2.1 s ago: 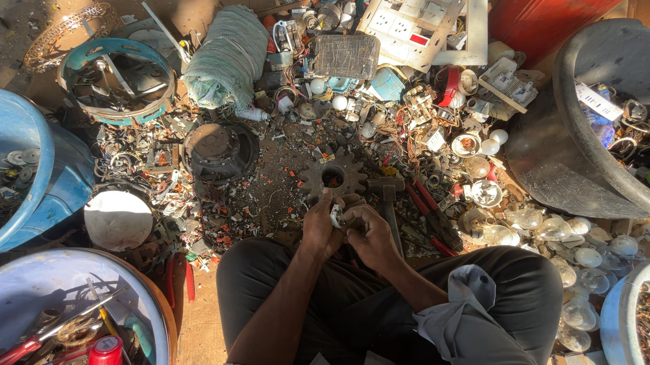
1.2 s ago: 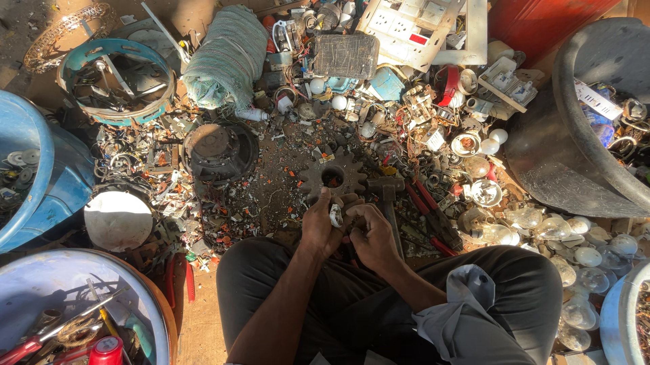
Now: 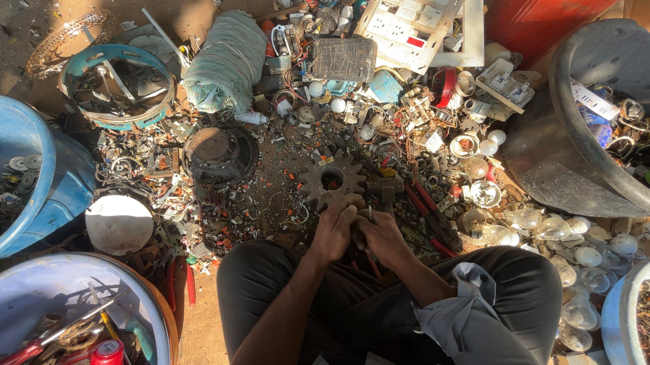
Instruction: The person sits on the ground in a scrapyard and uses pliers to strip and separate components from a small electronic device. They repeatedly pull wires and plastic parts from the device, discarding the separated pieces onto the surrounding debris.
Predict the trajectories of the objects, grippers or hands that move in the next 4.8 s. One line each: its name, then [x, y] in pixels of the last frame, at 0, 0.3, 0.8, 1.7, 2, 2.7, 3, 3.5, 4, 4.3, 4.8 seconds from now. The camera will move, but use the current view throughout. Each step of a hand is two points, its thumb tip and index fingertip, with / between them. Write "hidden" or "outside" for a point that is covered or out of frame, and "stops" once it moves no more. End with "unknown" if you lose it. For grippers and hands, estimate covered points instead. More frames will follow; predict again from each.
small white plastic plug piece: [352, 210] [354, 208] [358, 214] [351, 205] [318, 189] [312, 189] [314, 186] [322, 189] [329, 198] [317, 195] [322, 191]
pliers with pink and black handles: [370, 263] [370, 263] [370, 263] [370, 263] [361, 253] [346, 236] [363, 238] [348, 237] stops
thin screwdriver: [369, 231] [381, 234] [382, 237] [377, 225] [347, 246] hidden hidden hidden hidden hidden hidden
left hand: [351, 207]/[359, 200] [350, 209]/[357, 205] [354, 219]/[360, 208] [344, 205]/[352, 208] [305, 187]/[320, 188] [298, 188]/[305, 185] [301, 187]/[310, 183] [312, 189]/[317, 183] [330, 199]/[328, 192] [315, 192]/[312, 193] [319, 191]/[319, 186]
right hand: [357, 214]/[352, 226] [363, 213]/[355, 219] [362, 219]/[356, 224] [358, 216]/[356, 222] [352, 250]/[345, 241] [359, 257]/[368, 256] [374, 261]/[360, 240] [368, 270]/[347, 239] [361, 274]/[358, 252] [361, 268]/[363, 251] [372, 271]/[349, 252]

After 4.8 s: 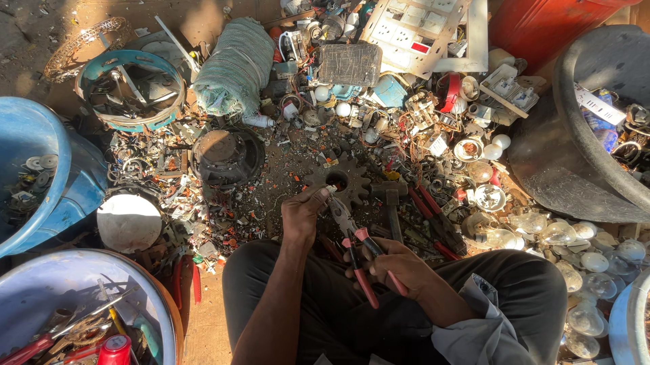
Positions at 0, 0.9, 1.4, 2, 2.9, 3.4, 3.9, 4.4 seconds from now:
small white plastic plug piece: [329, 191] [325, 193] [327, 190] [331, 196] [354, 214] [349, 228] [354, 231] [353, 233]
left hand: [325, 191]/[326, 186] [324, 197]/[320, 197] [319, 191]/[321, 188] [330, 196]/[328, 194] [344, 211]/[353, 212] [344, 234]/[346, 224] [346, 235]/[353, 227] [343, 234]/[352, 228]
right hand: [377, 268]/[355, 250] [371, 255]/[368, 241] [371, 273]/[360, 263] [365, 262]/[362, 249] [361, 220]/[360, 215] [359, 236]/[360, 228] stops

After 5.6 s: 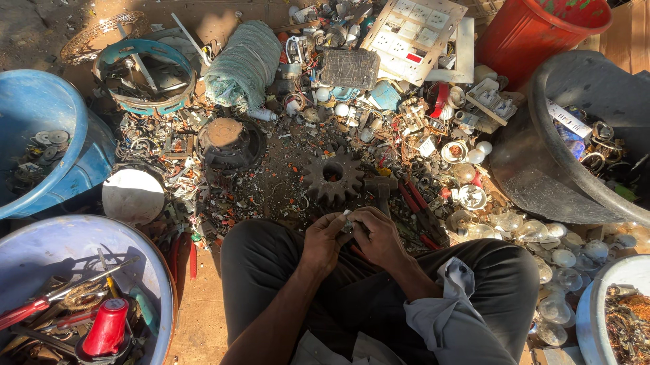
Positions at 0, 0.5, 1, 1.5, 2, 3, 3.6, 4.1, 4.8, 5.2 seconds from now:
right hand: [352, 225]/[351, 217] [355, 222]/[355, 217] [351, 225]/[351, 222] [353, 226]/[358, 222] [352, 229]/[356, 221] [354, 228]/[354, 218] [353, 226]/[353, 219] [374, 223]/[370, 219] [338, 237]/[343, 228] [349, 228]/[351, 224]

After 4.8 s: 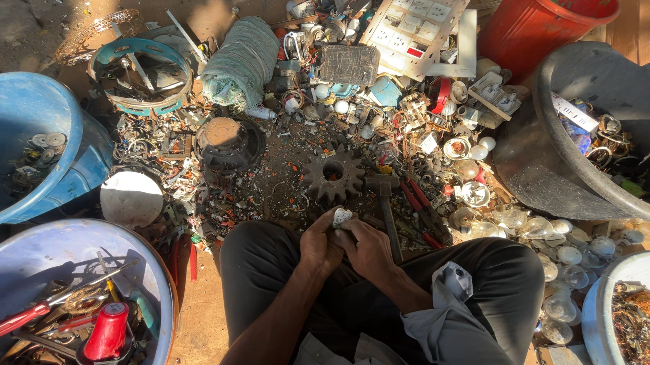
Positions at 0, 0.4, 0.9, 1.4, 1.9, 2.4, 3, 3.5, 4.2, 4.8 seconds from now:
small white plastic plug piece: [341, 217] [340, 218] [351, 210] stops
left hand: [327, 213]/[341, 208] [329, 208]/[342, 207] [342, 217]/[350, 213] stops
right hand: [337, 236]/[342, 227] [348, 227]/[350, 223] [353, 214]/[358, 219] [352, 220]/[355, 213] stops

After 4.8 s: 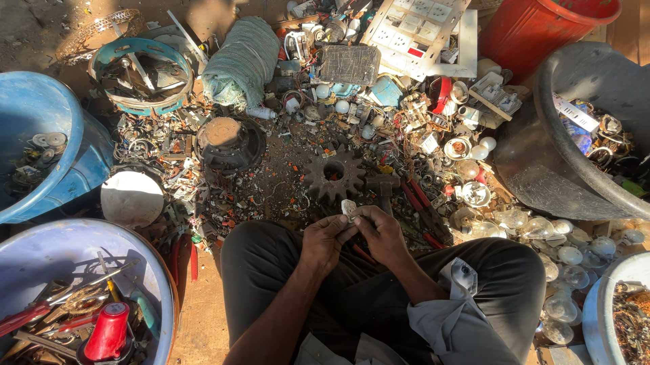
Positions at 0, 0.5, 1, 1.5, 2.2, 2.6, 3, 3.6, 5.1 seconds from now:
handful of small metal pins: hidden hidden hidden hidden [327, 216] [357, 234] hidden hidden hidden
left hand: [341, 217]/[349, 216] [339, 215]/[347, 216] [312, 202]/[318, 209] [296, 201]/[309, 211] [297, 196]/[332, 201] [309, 195]/[347, 193] [313, 196]/[318, 198] [354, 209]/[346, 215] [359, 199]/[350, 191]
right hand: [356, 219]/[354, 215] [358, 218]/[355, 222] [371, 199]/[369, 199] [359, 228]/[356, 228] [357, 224]/[348, 221] [372, 215]/[353, 216] [557, 254]/[551, 245] [643, 302]/outside [411, 155]/[422, 155]

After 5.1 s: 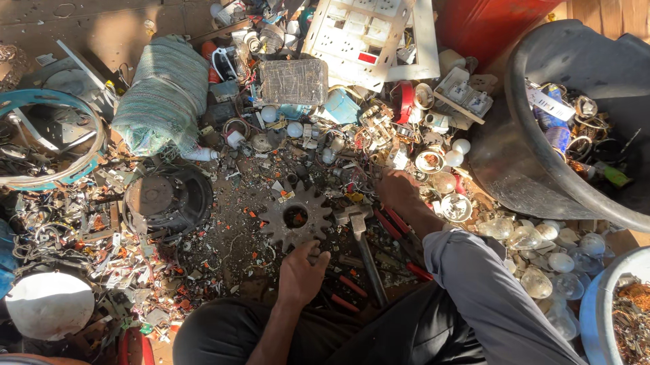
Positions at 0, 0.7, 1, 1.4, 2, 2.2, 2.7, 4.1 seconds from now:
small electrical part with wires: [391, 174] [382, 251] [320, 279] [323, 279] [334, 268] stops
left hand: [325, 255]/[314, 242] [322, 244]/[331, 250] [322, 253]/[330, 254] [307, 261]/[314, 262] [332, 273]/[336, 269] [330, 273]/[333, 268] [327, 270]/[332, 271] [326, 267]/[333, 266]
right hand: [376, 181]/[389, 177] [384, 253]/[379, 261] [333, 337]/[338, 329] [346, 267]/[340, 252] [341, 267]/[333, 261] stops

